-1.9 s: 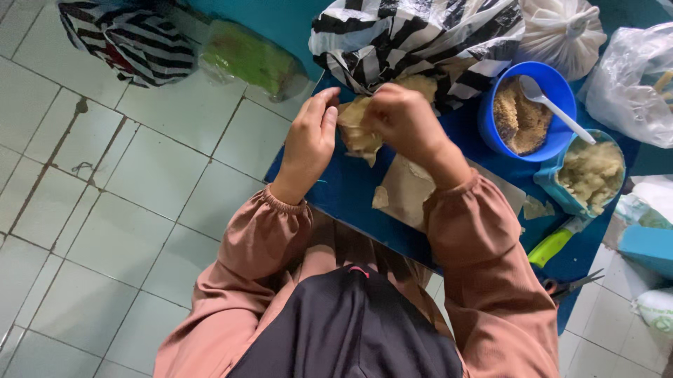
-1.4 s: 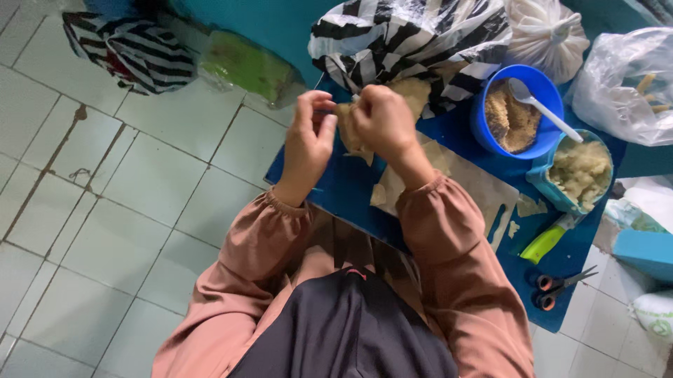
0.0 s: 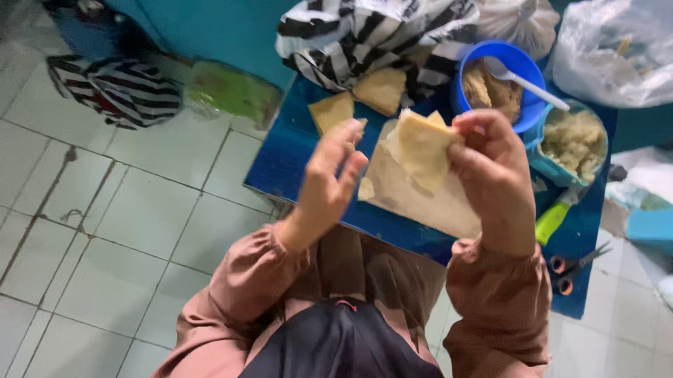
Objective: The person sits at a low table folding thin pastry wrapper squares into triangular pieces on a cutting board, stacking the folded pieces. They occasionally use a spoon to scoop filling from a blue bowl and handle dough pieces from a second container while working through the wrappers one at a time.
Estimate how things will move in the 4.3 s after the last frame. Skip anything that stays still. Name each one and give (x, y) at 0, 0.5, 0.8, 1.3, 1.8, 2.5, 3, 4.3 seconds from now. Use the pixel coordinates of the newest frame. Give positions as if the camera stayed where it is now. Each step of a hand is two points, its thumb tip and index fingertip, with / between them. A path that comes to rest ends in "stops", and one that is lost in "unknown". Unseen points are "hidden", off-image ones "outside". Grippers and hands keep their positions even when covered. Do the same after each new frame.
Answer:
stack of thin pastry wrappers: (423, 147) (437, 215) (432, 233) (416, 229) (382, 196) (420, 229) (419, 234) (411, 200)
triangular pastry wrapper: hidden hidden hidden hidden (488, 220) (494, 195) stops
left hand: (361, 155)/(355, 118) (415, 214)/(442, 202) (429, 223)/(446, 214) (426, 243)/(424, 219) (379, 199)/(379, 184) (430, 243)/(432, 236) (427, 246)/(428, 243) (376, 191)/(397, 190)
right hand: (455, 148)/(461, 121) (421, 238)/(435, 224) (452, 242)/(451, 235) (436, 247)/(434, 248) (510, 242)/(510, 241) (454, 238)/(447, 238) (441, 247)/(441, 247) (545, 244)/(541, 239)

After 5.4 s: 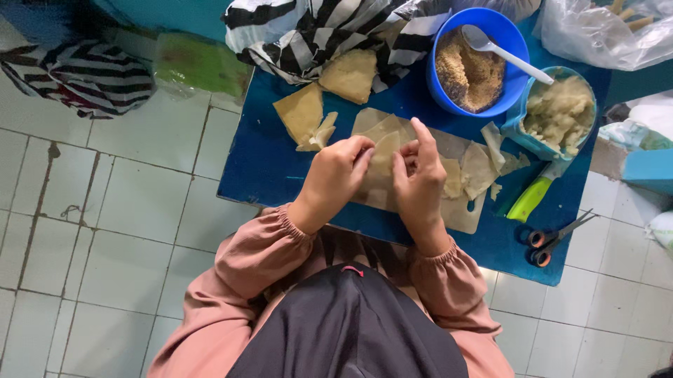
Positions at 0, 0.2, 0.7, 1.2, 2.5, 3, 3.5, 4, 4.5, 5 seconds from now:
layered pastry wrapper wedge: (450, 177) (450, 177) (437, 183) (444, 187) (439, 174) (439, 174) (439, 174) (439, 174) (437, 181) (396, 175)
left hand: (371, 151)/(370, 147) (368, 150)/(366, 145) (391, 169)/(392, 163) (436, 202)/(439, 184) (378, 156)/(405, 175) (373, 193)/(375, 182) (367, 168)/(361, 160) (426, 203)/(423, 157) (354, 187)/(354, 178) (380, 187)/(389, 184)
right hand: (396, 155)/(417, 119) (393, 152)/(416, 112) (441, 190)/(448, 186) (459, 190)/(454, 189) (409, 208)/(413, 195) (392, 193)/(392, 186) (410, 174)/(417, 172) (459, 200)/(460, 195) (432, 196)/(436, 193) (391, 196)/(399, 186)

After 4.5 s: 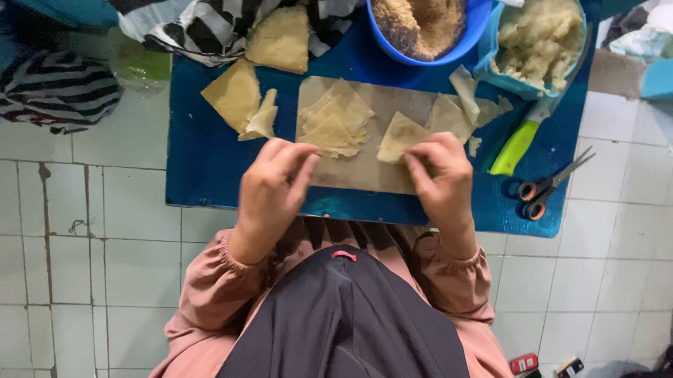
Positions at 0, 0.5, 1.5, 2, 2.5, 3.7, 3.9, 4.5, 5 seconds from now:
layered pastry wrapper wedge: (402, 139) (348, 141) (362, 156) (369, 165) (387, 166) (328, 172) (338, 159) (329, 156) (330, 149)
left hand: (316, 160)/(315, 150) (347, 155)/(360, 149) (359, 163)/(362, 157) (369, 179)/(372, 158) (340, 167)/(355, 157) (335, 168)/(346, 161) (334, 162)/(334, 146) (327, 139)/(317, 127) (311, 140)/(336, 112)
right hand: (409, 155)/(413, 150) (358, 163)/(364, 151) (371, 168)/(376, 160) (386, 171)/(384, 165) (443, 155)/(431, 143) (362, 181)/(358, 153) (366, 160)/(375, 150) (349, 150)/(355, 136) (347, 153)/(347, 151)

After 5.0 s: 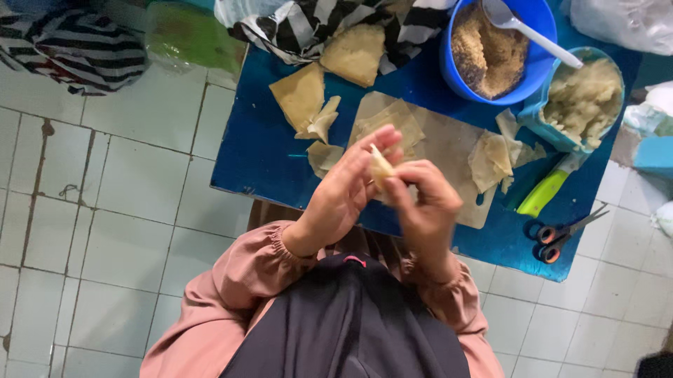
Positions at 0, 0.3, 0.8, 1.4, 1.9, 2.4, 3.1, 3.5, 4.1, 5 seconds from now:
layered pastry wrapper wedge: (382, 170) (401, 191) (409, 186) (410, 179) (368, 167) (374, 201) (373, 179) (370, 177) (366, 176) (386, 171)
torn pastry wrapper: hidden hidden hidden hidden (480, 150) (463, 144) stops
left hand: (360, 157)/(385, 135) (391, 182)/(397, 172) (405, 180)/(397, 171) (379, 161)/(383, 146) (352, 155)/(360, 142) (360, 201)/(358, 194) (358, 182)/(358, 175) (342, 176)/(339, 167) (354, 181)/(359, 166) (351, 194)/(362, 177)
right hand: (392, 176)/(391, 174) (412, 185)/(407, 180) (422, 190)/(416, 189) (457, 179)/(451, 170) (467, 170)/(502, 150) (387, 204)/(397, 173) (391, 182)/(399, 167) (450, 181)/(451, 175) (378, 167)/(386, 165) (526, 145)/(531, 135)

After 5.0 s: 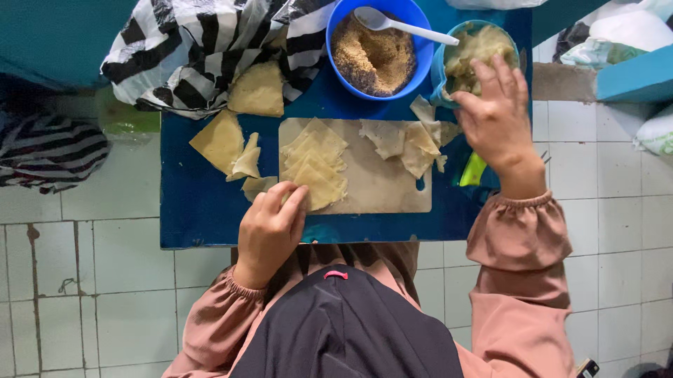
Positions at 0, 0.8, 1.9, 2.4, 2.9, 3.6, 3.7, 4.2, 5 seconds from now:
left hand: (302, 206)/(304, 187) (307, 198)/(308, 178) (310, 199)/(311, 177) (309, 200)/(310, 178) (316, 170)/(307, 147) (317, 172)/(310, 147) (315, 173)/(309, 149) (292, 165)/(296, 138) (247, 169)/(246, 142)
right hand: (456, 112)/(457, 102) (382, 180)/(337, 161) (370, 157)/(338, 141) (357, 157)/(322, 135) (361, 147)/(338, 129) (362, 122)/(342, 95) (383, 129)/(361, 102) (471, 152)/(458, 118) (270, 161)/(242, 111)

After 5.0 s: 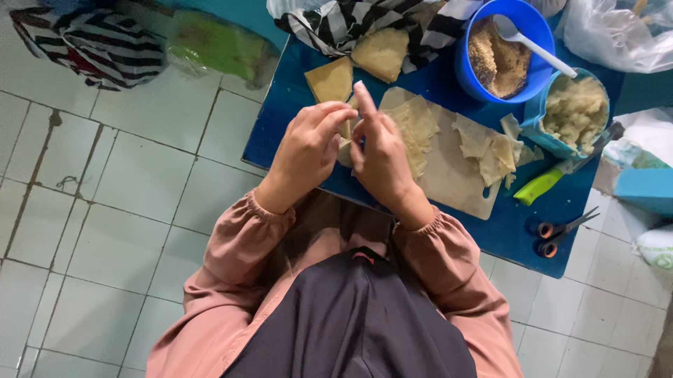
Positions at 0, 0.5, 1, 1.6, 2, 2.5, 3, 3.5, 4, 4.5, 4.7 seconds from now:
torn pastry wrapper: (472, 135) (472, 135) (448, 164) (452, 167) (452, 167) (452, 167) (452, 167) (452, 167) hidden hidden hidden
small pastry wrapper scrap: hidden (338, 151) (333, 156) (331, 146) (338, 147) (414, 174) (501, 212) (445, 199) (444, 181) stops
left hand: (333, 137)/(350, 111) (330, 137)/(340, 118) (397, 166)/(413, 152) (320, 144)/(319, 133) (320, 141)/(323, 128) (411, 168)/(419, 153) (470, 153)/(491, 139) (435, 187)/(432, 182) (420, 177)/(426, 172) (420, 194)/(429, 183) (424, 200)/(434, 181)
right hand: (353, 138)/(363, 82) (392, 152)/(403, 108) (462, 181)/(476, 148) (370, 166)/(390, 120) (355, 145)/(368, 94) (423, 170)/(461, 122) (512, 216)/(556, 193) (458, 195)/(487, 156) (473, 192)/(501, 161) (540, 167)/(540, 152) (473, 191)/(461, 160)

